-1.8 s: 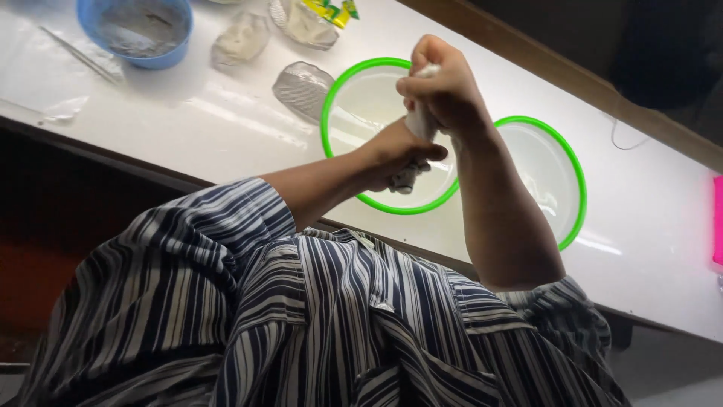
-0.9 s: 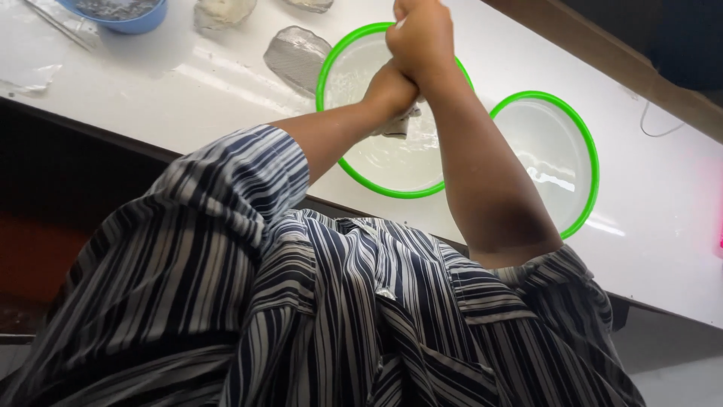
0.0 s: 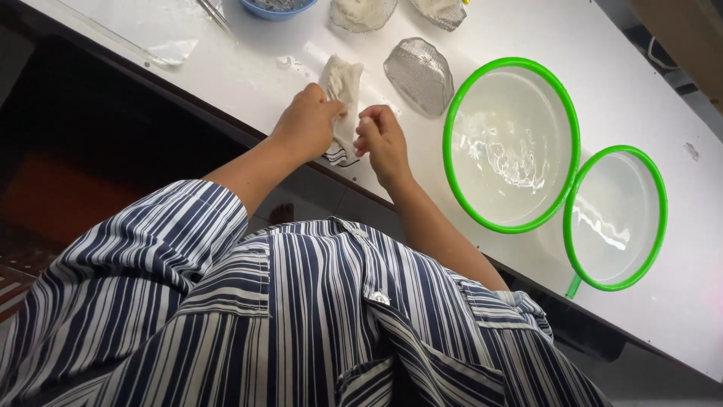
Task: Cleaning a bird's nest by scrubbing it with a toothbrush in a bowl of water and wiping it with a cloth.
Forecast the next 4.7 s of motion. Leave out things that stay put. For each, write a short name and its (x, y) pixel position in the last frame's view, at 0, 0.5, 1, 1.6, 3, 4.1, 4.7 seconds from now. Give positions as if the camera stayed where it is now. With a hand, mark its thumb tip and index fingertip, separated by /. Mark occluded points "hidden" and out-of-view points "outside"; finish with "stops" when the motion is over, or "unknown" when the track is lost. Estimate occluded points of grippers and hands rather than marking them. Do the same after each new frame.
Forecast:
white cloth with dark stripes: (342, 107) (331, 106) (325, 106) (319, 105) (356, 134) stops
wire mesh nest mold: (419, 76) (419, 76) (419, 76) (419, 76) (434, 78) (330, 88) (366, 103)
white bird's nest: hidden hidden hidden hidden (398, 125) (415, 91) (370, 97)
left hand: (339, 111)/(333, 110) (311, 117)/(310, 99) (292, 119)/(297, 83) (299, 123)/(294, 93) (400, 70)/(425, 66) (297, 71)/(325, 65) (356, 103)/(359, 84)
right hand: (366, 120)/(362, 116) (367, 157)/(359, 150) (502, 100)/(501, 103) (329, 140)/(332, 110) (431, 130)/(405, 116) (462, 77)/(416, 61) (460, 99)/(463, 72)

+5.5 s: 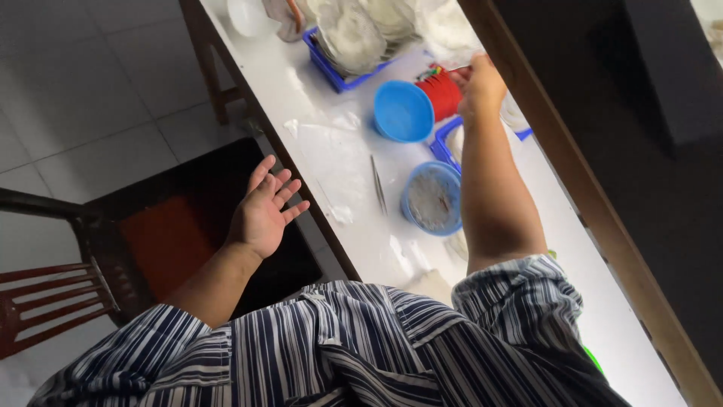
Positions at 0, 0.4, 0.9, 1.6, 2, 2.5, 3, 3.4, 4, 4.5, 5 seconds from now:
wire mesh nest mold: (450, 32) outside (413, 9) hidden hidden hidden hidden hidden hidden hidden hidden
white bird's nest: (447, 25) outside (413, 5) hidden hidden hidden hidden hidden hidden hidden hidden
bird's nest in wire mesh mold: (472, 237) (472, 237) (472, 237) (472, 237) (476, 245) (529, 350) outside (543, 397) (550, 400) (544, 406) (544, 402)
left hand: (268, 176)/(271, 158) (234, 158)/(245, 145) (295, 179)/(291, 153) (429, 278)/(439, 263) (427, 293)/(447, 277) (533, 344)/(530, 296) outside (558, 404)/(536, 355) (543, 391)/(554, 382) (540, 390)/(557, 384) (535, 385)/(554, 385)
right hand: (477, 56)/(479, 53) (466, 23)/(464, 29) (472, 53)/(473, 57) (511, 240)/(508, 247) (498, 262)/(504, 252) (559, 366)/(571, 357) outside outside outside outside outside

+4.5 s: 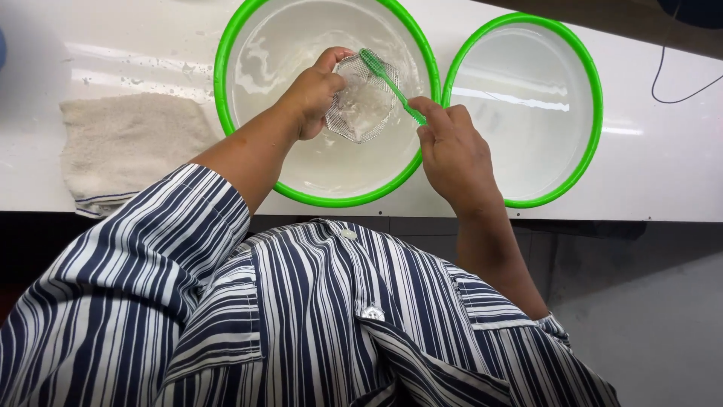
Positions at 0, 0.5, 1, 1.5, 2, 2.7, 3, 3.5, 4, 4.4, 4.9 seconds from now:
bird's nest in wire mesh mold: (361, 97) (359, 93) (361, 93) (361, 87) (360, 81) (357, 77) (356, 77) (356, 66) (353, 63) (349, 63) (352, 69)
green toothbrush: (398, 92) (376, 96) (388, 86) (400, 80) (383, 98) (379, 99) (392, 86) (382, 106) (378, 113) (396, 115) (389, 127)
left hand: (341, 86)/(357, 57) (335, 86)/(355, 63) (335, 83)/(353, 58) (334, 90)/(351, 49) (341, 92)/(349, 46) (331, 83)/(343, 38) (332, 85)/(344, 40) (328, 89)/(344, 31) (329, 92)/(338, 29) (337, 85)/(326, 24) (331, 84)/(333, 29)
right hand: (429, 129)/(413, 103) (409, 127)/(394, 104) (421, 122)/(406, 98) (431, 121)/(416, 96) (410, 136)/(395, 113) (414, 132)/(397, 108) (424, 126)/(407, 101) (414, 141)/(399, 118) (412, 148)/(397, 126) (429, 153)/(413, 130) (425, 157)/(405, 139)

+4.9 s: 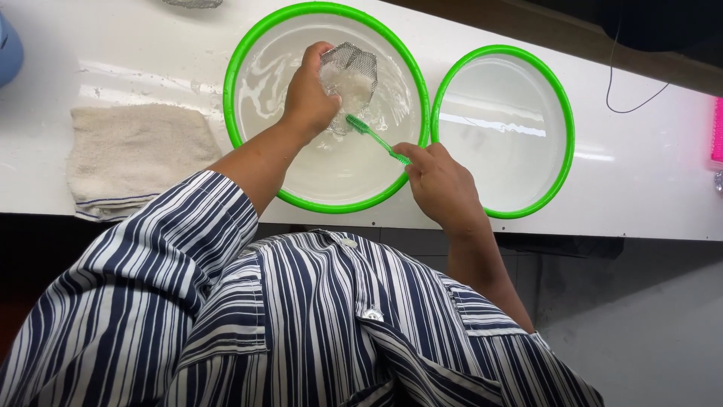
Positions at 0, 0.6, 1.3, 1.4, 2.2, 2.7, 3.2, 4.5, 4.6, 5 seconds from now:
green toothbrush: (381, 141) (383, 120) (397, 91) (388, 107) (387, 117) (385, 107) (377, 88) (388, 114) (407, 88) (383, 113)
left hand: (329, 99)/(331, 50) (324, 103)/(327, 54) (311, 106)/(321, 53) (313, 104)/(322, 53) (313, 104)/(317, 53) (318, 104)/(323, 56) (315, 107)/(325, 59) (310, 103)/(317, 54) stops
right hand: (415, 166)/(396, 150) (415, 150)/(400, 130) (420, 134)/(413, 107) (416, 138)/(403, 119) (417, 148)/(404, 128) (415, 138)/(403, 118) (405, 129)/(395, 105) (418, 143)/(405, 125) (432, 132)/(423, 106) (415, 143)/(400, 122)

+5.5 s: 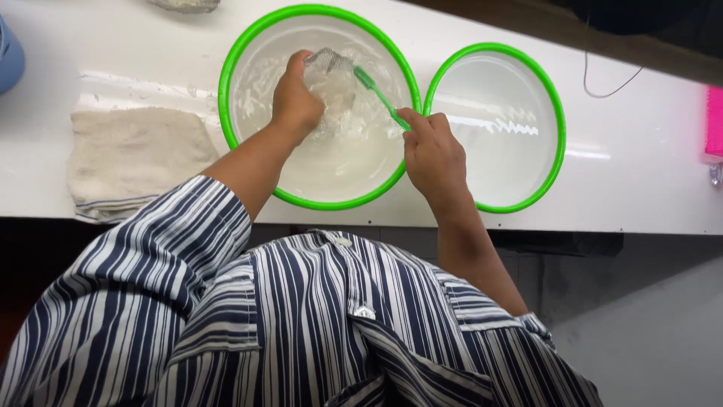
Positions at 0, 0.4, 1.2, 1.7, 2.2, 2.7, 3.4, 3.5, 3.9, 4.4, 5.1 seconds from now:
bird's nest in wire mesh mold: (331, 90) (334, 87) (331, 89) (329, 85) (328, 89) (329, 85) (337, 97) stops
green toothbrush: (384, 101) (366, 92) (368, 83) (377, 96) (389, 100) (393, 87) (328, 68) (320, 70) (319, 70) (310, 84) (336, 67)
left hand: (302, 105)/(312, 56) (310, 101)/(317, 51) (306, 104)/(311, 52) (306, 98)/(312, 49) (307, 102)/(305, 53) (305, 107)/(304, 51) (319, 107)/(322, 73) (322, 107)/(323, 61) (332, 109)/(333, 71) (340, 111)/(341, 78) (329, 96)/(328, 67)
right hand: (415, 135)/(402, 113) (396, 134)/(383, 108) (398, 126)/(385, 101) (408, 130)/(392, 109) (418, 130)/(405, 111) (421, 126)/(407, 104) (354, 100)/(352, 75) (353, 99)/(345, 72) (346, 97)/(345, 73) (341, 100)/(341, 83) (351, 99)/(364, 59)

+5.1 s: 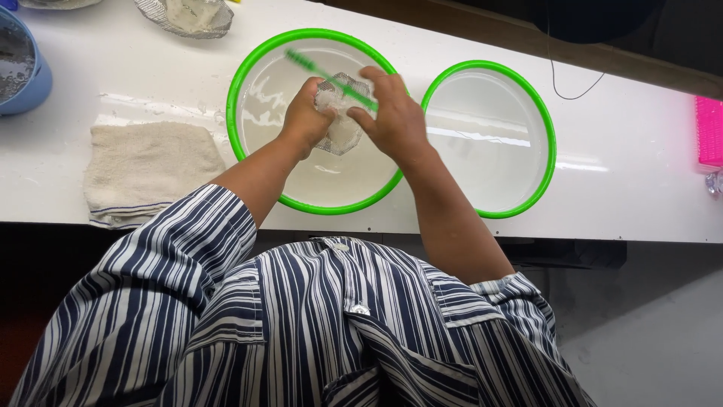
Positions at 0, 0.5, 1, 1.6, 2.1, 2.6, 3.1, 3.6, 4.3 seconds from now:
bird's nest in wire mesh mold: (341, 113) (333, 103) stops
green toothbrush: (337, 84) (363, 114) (359, 128) (361, 130) (367, 120) (363, 137) (370, 101) (367, 119) (389, 84)
left hand: (330, 111)/(329, 85) (320, 113)/(313, 77) (313, 115)/(316, 81) (311, 117)/(310, 80) (310, 116)/(313, 78) (312, 116)/(312, 76) (314, 123)/(310, 82) (323, 127)/(314, 88) (327, 113)/(313, 79)
right hand: (350, 113)/(362, 76) (412, 149)/(383, 125) (396, 149)/(373, 136) (397, 151)/(376, 137) (401, 146)/(382, 130) (398, 157)/(379, 145) (402, 139)/(388, 117) (397, 145)/(383, 132) (412, 130)/(402, 103)

